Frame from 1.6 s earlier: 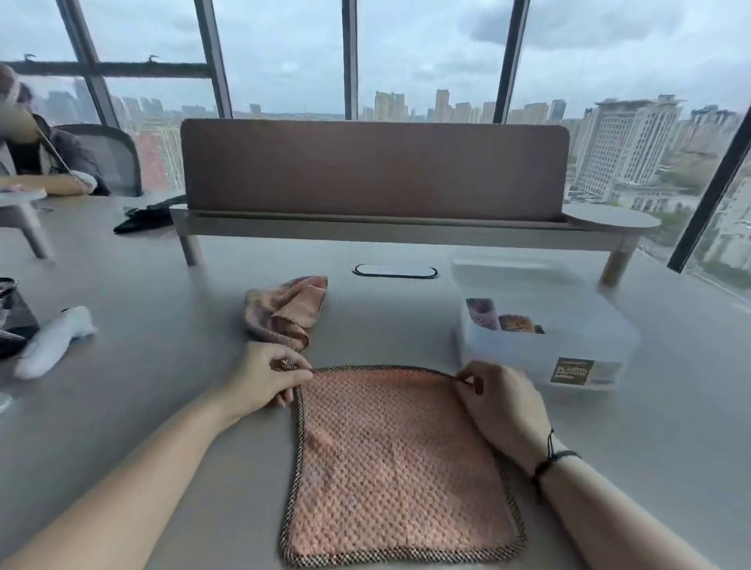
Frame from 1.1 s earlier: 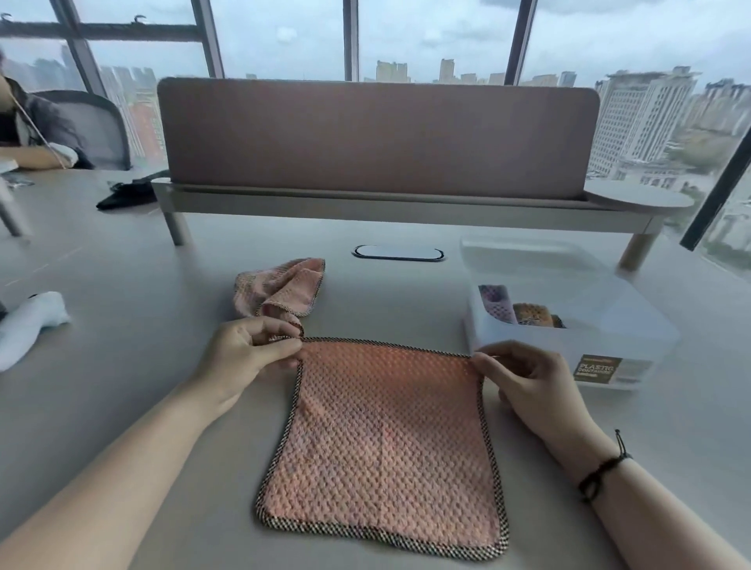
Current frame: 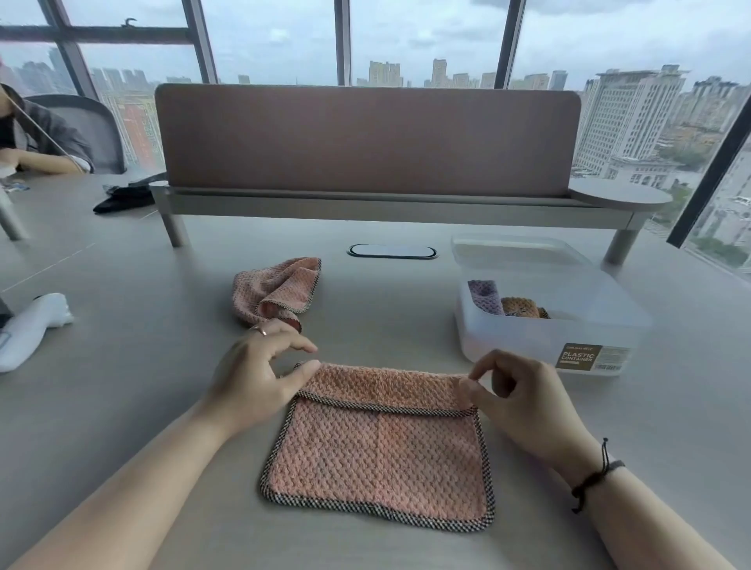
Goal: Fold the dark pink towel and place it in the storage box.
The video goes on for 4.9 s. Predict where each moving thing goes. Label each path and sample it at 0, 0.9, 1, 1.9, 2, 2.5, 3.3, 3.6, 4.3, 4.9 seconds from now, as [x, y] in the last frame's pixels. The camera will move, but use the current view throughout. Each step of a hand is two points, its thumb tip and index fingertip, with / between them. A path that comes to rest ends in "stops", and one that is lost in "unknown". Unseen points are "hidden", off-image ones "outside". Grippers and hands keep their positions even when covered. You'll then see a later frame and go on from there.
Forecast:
dark pink towel: [380, 444] [383, 431] [380, 427] [374, 407] [378, 405] [381, 407] [380, 429] [381, 431] [391, 418] [388, 418]
left hand: [318, 360]/[316, 353] [384, 439]/[381, 365] [383, 433]/[379, 360] [324, 407]/[329, 405] [320, 403]/[318, 398] [322, 402]/[319, 392] [370, 410]/[358, 350] [383, 410]/[370, 345] [393, 404]/[378, 328] [394, 486]/[394, 375]
right hand: [463, 384]/[476, 389] [385, 445]/[383, 385] [387, 479]/[398, 442] [438, 445]/[425, 405] [455, 414]/[453, 394] [457, 423]/[454, 420] [390, 440]/[383, 390] [385, 477]/[384, 375] [432, 418]/[407, 379] [430, 494]/[385, 449]

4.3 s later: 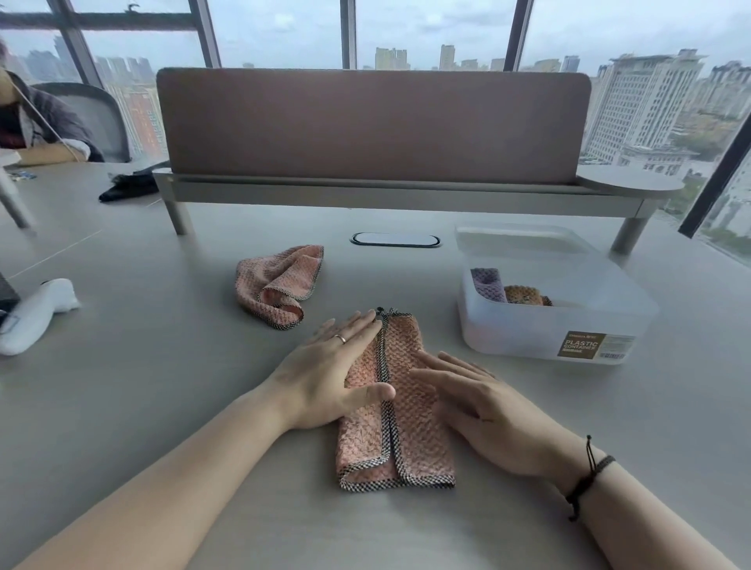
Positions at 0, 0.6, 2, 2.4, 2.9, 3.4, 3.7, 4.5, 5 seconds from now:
dark pink towel: [391, 403] [388, 403] [388, 385] [388, 379] [387, 377] [387, 373] [386, 373] [389, 373] [393, 371]
left hand: [393, 389]/[380, 315] [393, 469]/[395, 361] [382, 502]/[365, 441] [370, 405]/[333, 433] [369, 399]/[320, 415] [374, 452]/[393, 414] [377, 451]/[390, 398] [361, 376]/[359, 376] [371, 382]/[384, 358]
right hand: [432, 404]/[408, 365] [428, 477]/[384, 433] [413, 421]/[401, 421] [422, 398]/[450, 416] [421, 396]/[470, 419] [405, 442]/[411, 420] [415, 432]/[409, 414] [422, 375]/[427, 361] [421, 379]/[429, 378]

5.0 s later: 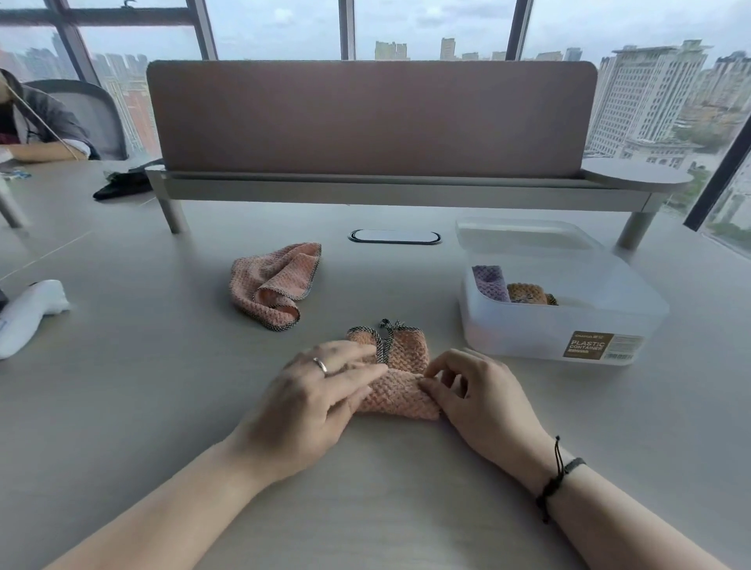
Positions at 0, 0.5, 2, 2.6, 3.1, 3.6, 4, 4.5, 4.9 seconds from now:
dark pink towel: [392, 375] [388, 367] [389, 384] [380, 380] [380, 383] [426, 394] [515, 327] [532, 286] [527, 292]
left hand: [369, 386]/[382, 361] [392, 438]/[401, 371] [397, 367]/[394, 352] [403, 395]/[404, 343] [384, 353]/[342, 321] [439, 378]/[440, 358] [474, 314]/[456, 329] [447, 313]/[452, 324] [460, 318]/[452, 326]
right hand: [421, 382]/[430, 381] [406, 419]/[390, 365] [404, 398]/[422, 399] [405, 387]/[407, 362] [400, 408]/[396, 380] [432, 381]/[455, 316] [532, 321]/[532, 279] [563, 300]/[538, 288] [565, 297]/[529, 293]

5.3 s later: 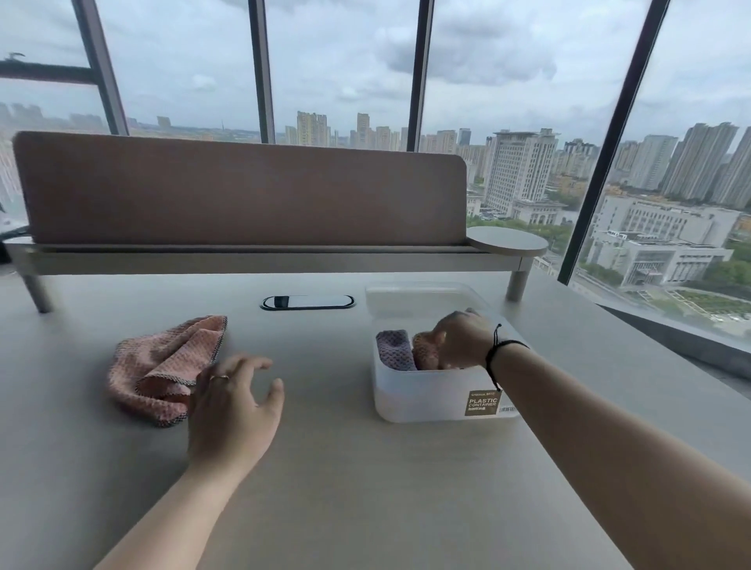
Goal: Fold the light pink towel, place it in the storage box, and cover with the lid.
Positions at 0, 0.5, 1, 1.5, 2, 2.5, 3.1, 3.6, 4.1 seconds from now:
light pink towel: [167, 368] [253, 401] [258, 448] [280, 459] [295, 480] [273, 509] [274, 485] stops
left hand: [277, 384]/[268, 369] [248, 457]/[235, 403] [208, 500]/[207, 474] [172, 477]/[185, 454] [122, 466]/[99, 457] [193, 443]/[174, 459] [178, 399]/[178, 398] [186, 421]/[171, 436] [190, 440]/[170, 443]
right hand: [447, 353]/[437, 349] [250, 496]/[241, 438] [272, 502]/[277, 455] [302, 487]/[317, 443] [376, 459]/[356, 447] [341, 432]/[347, 434] [351, 393]/[344, 390] [341, 412]/[351, 419] [343, 421]/[341, 419]

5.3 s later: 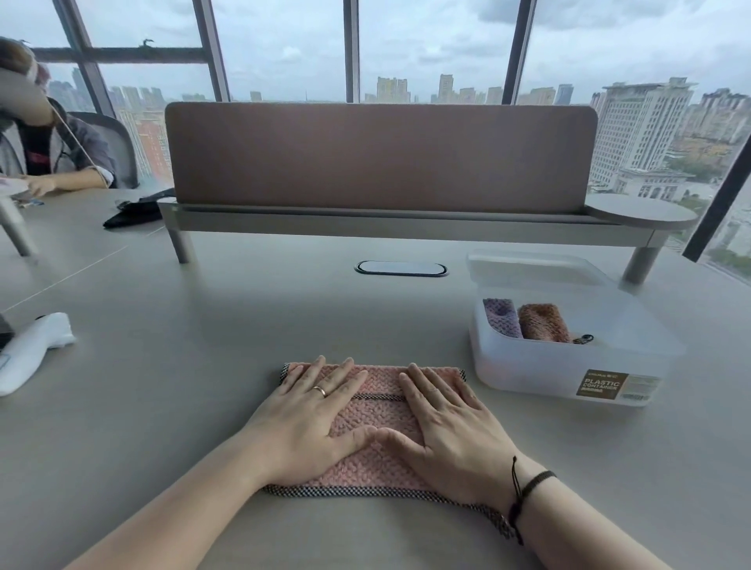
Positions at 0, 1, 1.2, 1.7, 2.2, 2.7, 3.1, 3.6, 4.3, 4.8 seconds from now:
light pink towel: [375, 425] [376, 411] [373, 406] [377, 401] [367, 403] [384, 441] [386, 436] [387, 437] [373, 407] [388, 394]
left hand: [375, 430]/[368, 365] [347, 441]/[360, 436] [336, 427]/[349, 424] [320, 392]/[319, 383] [329, 406]/[312, 407] [385, 423]/[388, 382] [391, 447]/[381, 371] [397, 474]/[389, 375] [383, 428]/[382, 369] [373, 523]/[379, 447]
right hand: [379, 429]/[401, 364] [371, 485]/[387, 437] [411, 447]/[392, 412] [437, 400]/[470, 417] [429, 381]/[454, 374] [388, 461]/[400, 366] [400, 506]/[395, 370] [410, 534]/[390, 382] [427, 477]/[387, 450] [418, 433]/[414, 423]

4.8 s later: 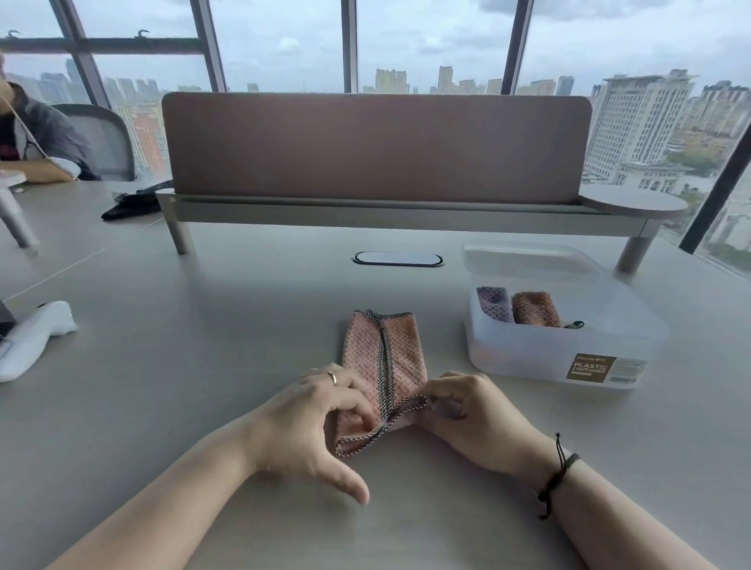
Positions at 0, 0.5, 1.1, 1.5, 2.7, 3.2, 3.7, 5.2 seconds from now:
light pink towel: [384, 376] [391, 371] [391, 371] [393, 369] [392, 361] [394, 361] [390, 382] [387, 370]
left hand: [369, 496]/[374, 427] [367, 397]/[369, 392] [378, 374]/[370, 378] [378, 397]/[367, 370] [365, 411]/[389, 376] [366, 392]/[370, 382] [368, 379]/[362, 369] [360, 383]/[366, 368]
right hand: [412, 412]/[409, 404] [413, 400]/[420, 398] [410, 390]/[419, 389] [410, 377]/[421, 377] [407, 398]/[410, 392] [430, 397]/[417, 378] [412, 380]/[428, 373] [421, 391]/[422, 379]

